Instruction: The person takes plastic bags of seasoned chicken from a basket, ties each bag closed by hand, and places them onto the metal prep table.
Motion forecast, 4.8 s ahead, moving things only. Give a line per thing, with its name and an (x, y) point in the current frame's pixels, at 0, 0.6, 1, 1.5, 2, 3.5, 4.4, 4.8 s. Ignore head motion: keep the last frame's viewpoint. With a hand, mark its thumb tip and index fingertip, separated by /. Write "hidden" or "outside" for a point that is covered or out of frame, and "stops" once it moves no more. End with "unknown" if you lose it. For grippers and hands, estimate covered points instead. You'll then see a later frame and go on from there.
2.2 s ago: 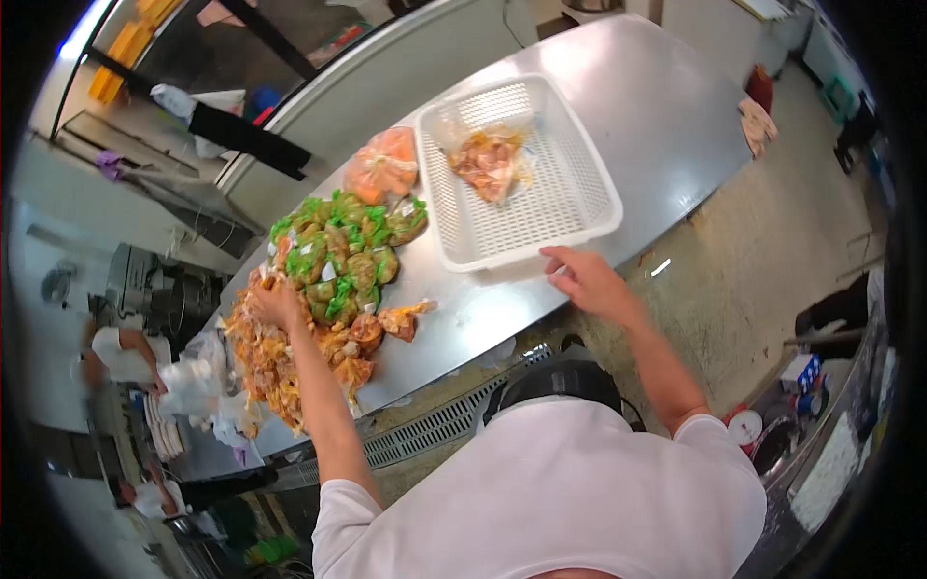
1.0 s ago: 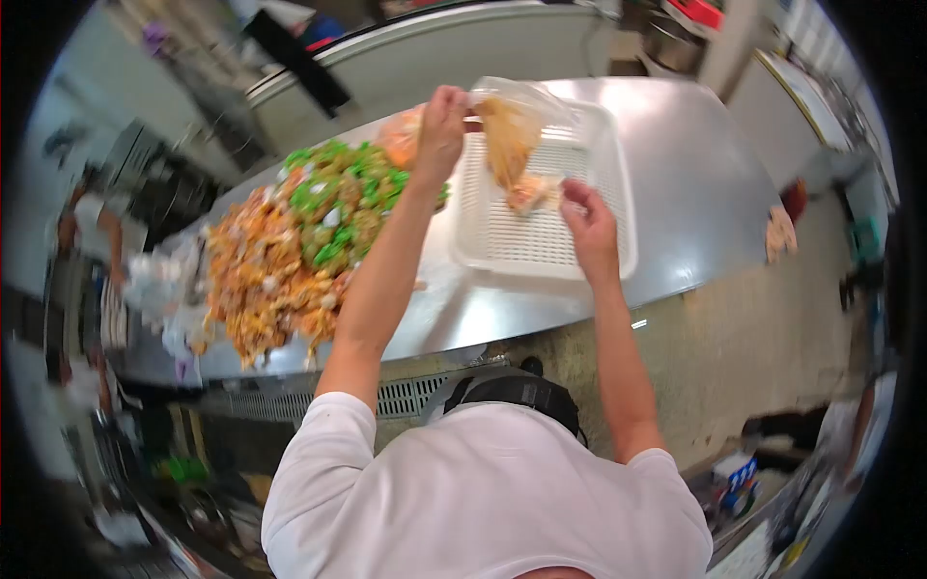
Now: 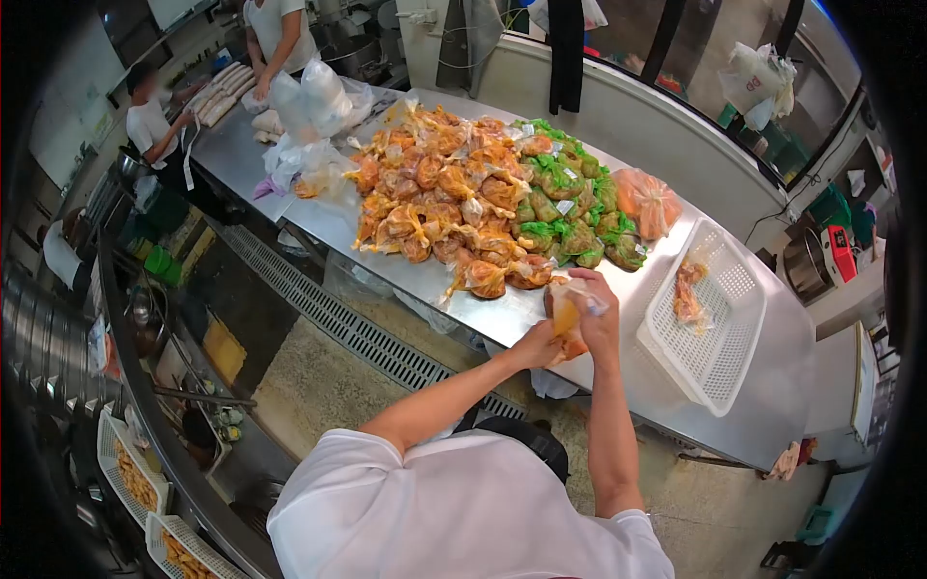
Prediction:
clear bag of seasoned chicken: (568, 321) (565, 341) (550, 323) (538, 290) (564, 310) (577, 309) hidden hidden
clear bag of seasoned chicken: (688, 307) (688, 307) (688, 307) (688, 307) (688, 307) (693, 300) (626, 310) (554, 313)
left hand: (572, 345)/(573, 332) (574, 337)/(562, 337) (567, 317)/(563, 310) (554, 284)/(550, 294) (562, 307)/(563, 309) (567, 334)/(583, 319) (631, 267)/(620, 269) (559, 254)/(559, 261)
right hand: (574, 294)/(571, 285) (618, 314)/(620, 304) (590, 320)/(587, 326) (556, 329)/(561, 329) (571, 317)/(573, 316) (715, 294)/(715, 293) (672, 254)/(672, 252) (600, 315)/(598, 313)

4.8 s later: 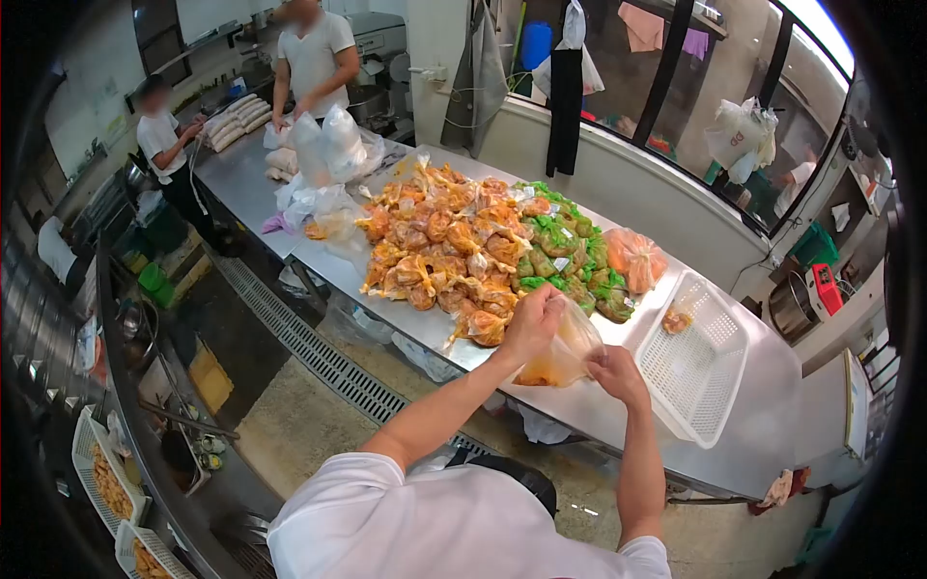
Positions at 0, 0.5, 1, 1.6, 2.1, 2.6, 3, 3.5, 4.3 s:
clear bag of seasoned chicken: (553, 355) (560, 345) (556, 377) (570, 371) (557, 358) (561, 358) (569, 384) (552, 363) (556, 359)
left hand: (561, 301)/(559, 308) (565, 294)/(570, 292) (568, 397)/(574, 374) (575, 379)/(579, 364) (554, 358)/(542, 359) (567, 326)/(573, 343) (558, 372)/(555, 373) (550, 341)/(556, 345) (548, 356)/(555, 341)
right hand: (594, 357)/(592, 355) (543, 357)/(564, 326) (566, 335)/(565, 324) (585, 336)/(582, 338) (580, 353)/(584, 322) (562, 347)/(561, 346) (570, 360)/(576, 367) (559, 356)/(564, 354) (574, 336)/(568, 333)

